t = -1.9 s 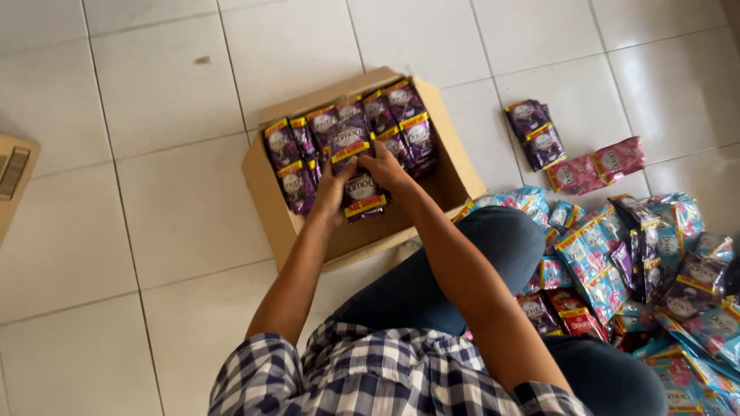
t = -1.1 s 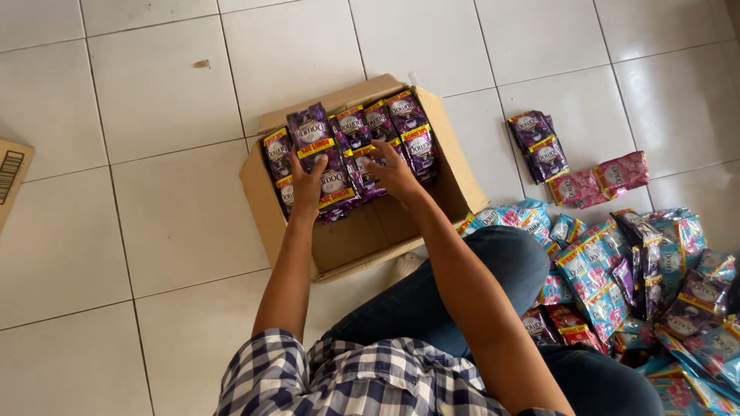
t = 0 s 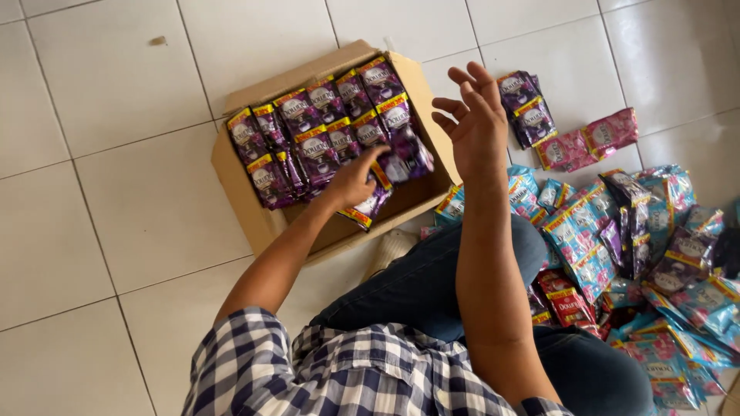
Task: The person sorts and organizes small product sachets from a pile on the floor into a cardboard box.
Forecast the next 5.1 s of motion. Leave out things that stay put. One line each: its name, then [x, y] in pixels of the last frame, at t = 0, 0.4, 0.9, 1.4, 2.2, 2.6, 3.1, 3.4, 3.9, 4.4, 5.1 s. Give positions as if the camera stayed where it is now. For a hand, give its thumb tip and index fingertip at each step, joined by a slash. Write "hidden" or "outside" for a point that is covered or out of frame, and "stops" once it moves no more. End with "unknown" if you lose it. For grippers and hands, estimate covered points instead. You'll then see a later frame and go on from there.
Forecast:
folded purple Downy sachet bundle: [383, 179] [385, 191] [391, 190] [396, 184] hidden hidden hidden [390, 197] [390, 197] [390, 197] hidden
folded purple Downy sachet bundle: [526, 109] [526, 109] [526, 109] [526, 109] [521, 116] [515, 114] [498, 140] [498, 148] [488, 158] [437, 136] [397, 189]
left hand: [372, 181]/[380, 142] [384, 196]/[400, 164] [392, 193]/[376, 167] [409, 184]/[394, 180] [488, 171]/[488, 178] [477, 163]/[471, 163] [474, 163]/[464, 162] [476, 140]/[463, 155] [501, 153]/[501, 153] [447, 168]/[437, 131] [413, 192]/[399, 166]
right hand: [466, 89]/[469, 66] [484, 105]/[488, 83] [512, 99]/[515, 77] [476, 103]/[485, 83] [544, 143]/[562, 138] [517, 150]/[554, 132] [503, 171]/[528, 163] [514, 156]/[520, 149] [522, 192]/[554, 156] [465, 170]/[474, 135] [484, 209]/[479, 201]

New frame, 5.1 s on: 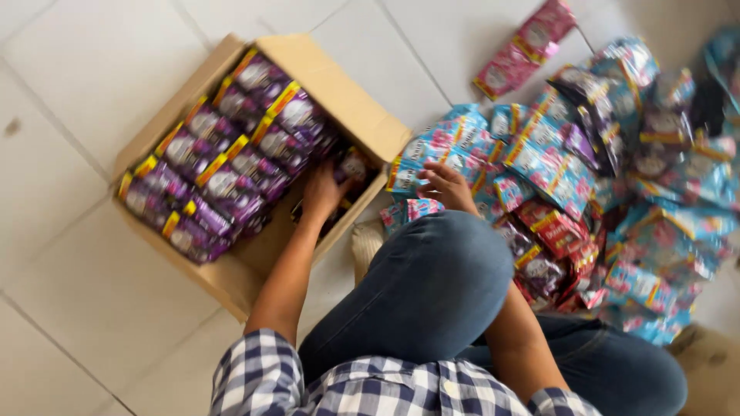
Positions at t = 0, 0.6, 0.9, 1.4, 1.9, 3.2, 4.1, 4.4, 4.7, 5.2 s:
purple Downy sachet strip: [590, 118] [590, 118] [613, 113] [569, 126] [646, 161] [622, 186] [616, 115] [522, 243] [603, 177] [606, 161]
left hand: [356, 179]/[333, 157] [439, 144]/[431, 141] [469, 166]/[459, 162] [482, 147]/[474, 142] [626, 158]/[577, 188] [602, 197]/[598, 180] outside outside [693, 155]/[699, 133] [648, 145]/[653, 132]
right hand: [429, 172]/[423, 164] [577, 148]/[583, 148] [604, 153]/[645, 130] [544, 153]/[551, 152] [721, 147]/[734, 109] [644, 142]/[658, 125] [538, 158]/[535, 151] [577, 141]/[578, 128] [681, 145]/[659, 133] [662, 140]/[642, 123]

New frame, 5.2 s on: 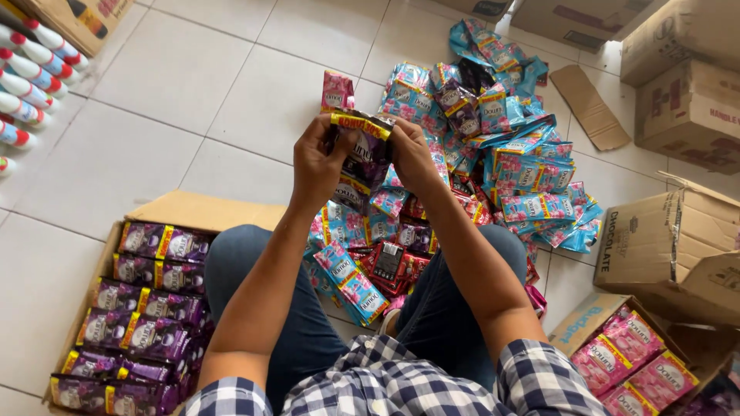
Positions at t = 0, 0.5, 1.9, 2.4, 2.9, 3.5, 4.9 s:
purple Downy sachet strip: [360, 156] [339, 164] [366, 156] [367, 163] [329, 158] [165, 269] [252, 338]
left hand: [355, 133]/[352, 123] [321, 146]/[312, 134] [359, 151]/[348, 125] [342, 142]/[334, 119] [298, 120]/[289, 108] [153, 283]/[158, 252] [256, 342]/[233, 335]
right hand: [389, 122]/[370, 120] [362, 193]/[355, 179] [391, 125]/[380, 121] [381, 128]/[372, 122] [334, 203]/[338, 129] [173, 272]/[158, 237] [215, 269]/[213, 254]

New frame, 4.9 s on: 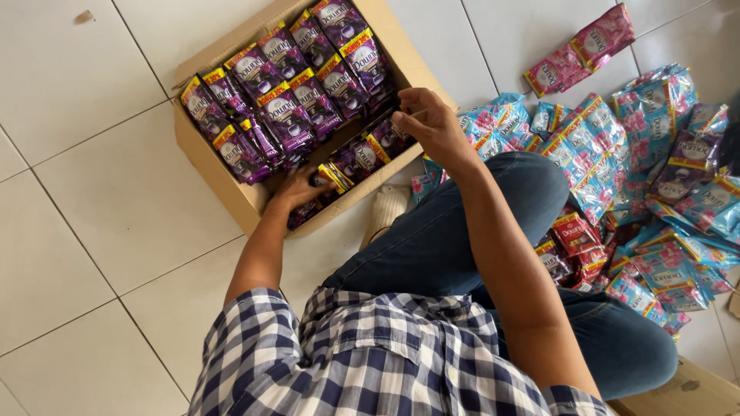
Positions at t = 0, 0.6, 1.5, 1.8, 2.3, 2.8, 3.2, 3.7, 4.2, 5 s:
purple Downy sachet strip: [688, 162] [688, 162] [688, 162] [732, 199] [699, 194] [592, 199] [586, 197] [585, 194] [706, 152] outside
left hand: [334, 187]/[316, 162] [349, 186]/[333, 151] [594, 120]/[586, 111] [660, 216]/[649, 204] [641, 198]/[653, 178] [594, 190]/[594, 170] [586, 190]/[582, 170] [575, 192]/[572, 175] [677, 133]/[652, 132] outside
right hand: [395, 114]/[399, 96] [399, 114]/[402, 97] [705, 242]/[697, 245] [690, 220]/[717, 215] [669, 199]/[684, 198] [720, 190]/[731, 189] [729, 234]/outside [657, 225]/[668, 217] outside [651, 198]/[651, 173]

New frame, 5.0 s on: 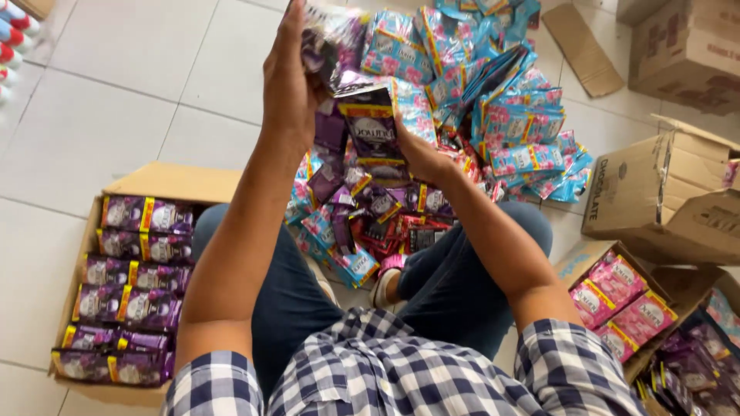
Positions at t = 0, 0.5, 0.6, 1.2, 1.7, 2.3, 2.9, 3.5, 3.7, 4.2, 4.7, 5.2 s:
long dark purple Downy sachet strip: [358, 104] [326, 109] [323, 105] [402, 146] [371, 133] [363, 143] [377, 130] [370, 150] [396, 191] [416, 218] [356, 130] [351, 143]
left hand: [297, 18]/[318, 14] [276, 55]/[274, 50] [270, 67]/[267, 62] [337, 144]/[343, 150] [331, 97]/[340, 86] [303, 81]/[326, 102] [366, 122]/[366, 116] [328, 114]/[347, 161] [349, 143]/[353, 156] [363, 152]/[367, 155] [349, 120]/[348, 101] [329, 77]/[319, 82]
right hand: [391, 142]/[378, 126] [376, 176]/[361, 164] [374, 159]/[367, 155] [477, 123]/[471, 113] [412, 130]/[413, 123] [452, 100]/[446, 99] [399, 108]/[407, 86] [413, 136]/[407, 129] [430, 176]/[423, 175] [516, 242]/[500, 249] [412, 185]/[400, 182] [413, 149]/[402, 145]

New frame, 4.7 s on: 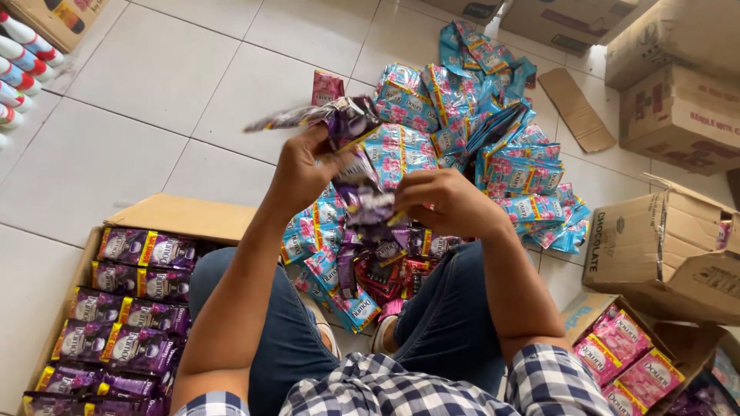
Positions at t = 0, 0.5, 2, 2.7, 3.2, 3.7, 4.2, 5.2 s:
purple Downy sachet strip: [368, 245] [368, 245] [368, 245] [368, 245] [368, 245] [368, 245] [368, 245] [365, 228]
long dark purple Downy sachet strip: [356, 162] [352, 174] [346, 180] [360, 172] [215, 197] [166, 354] [230, 356] hidden
left hand: [351, 153]/[350, 136] [334, 115]/[325, 120] [290, 121]/[291, 121] [338, 153]/[352, 141] [236, 221]/[175, 160] [154, 359]/[154, 331] [220, 356]/[207, 335] [360, 189]/[350, 190]
right hand: [407, 213]/[396, 210] [409, 181]/[398, 177] [417, 181]/[414, 176] [367, 159]/[371, 149] [185, 142]/[182, 136] [146, 309]/[148, 274] [163, 280]/[165, 253] [372, 248]/[385, 238]

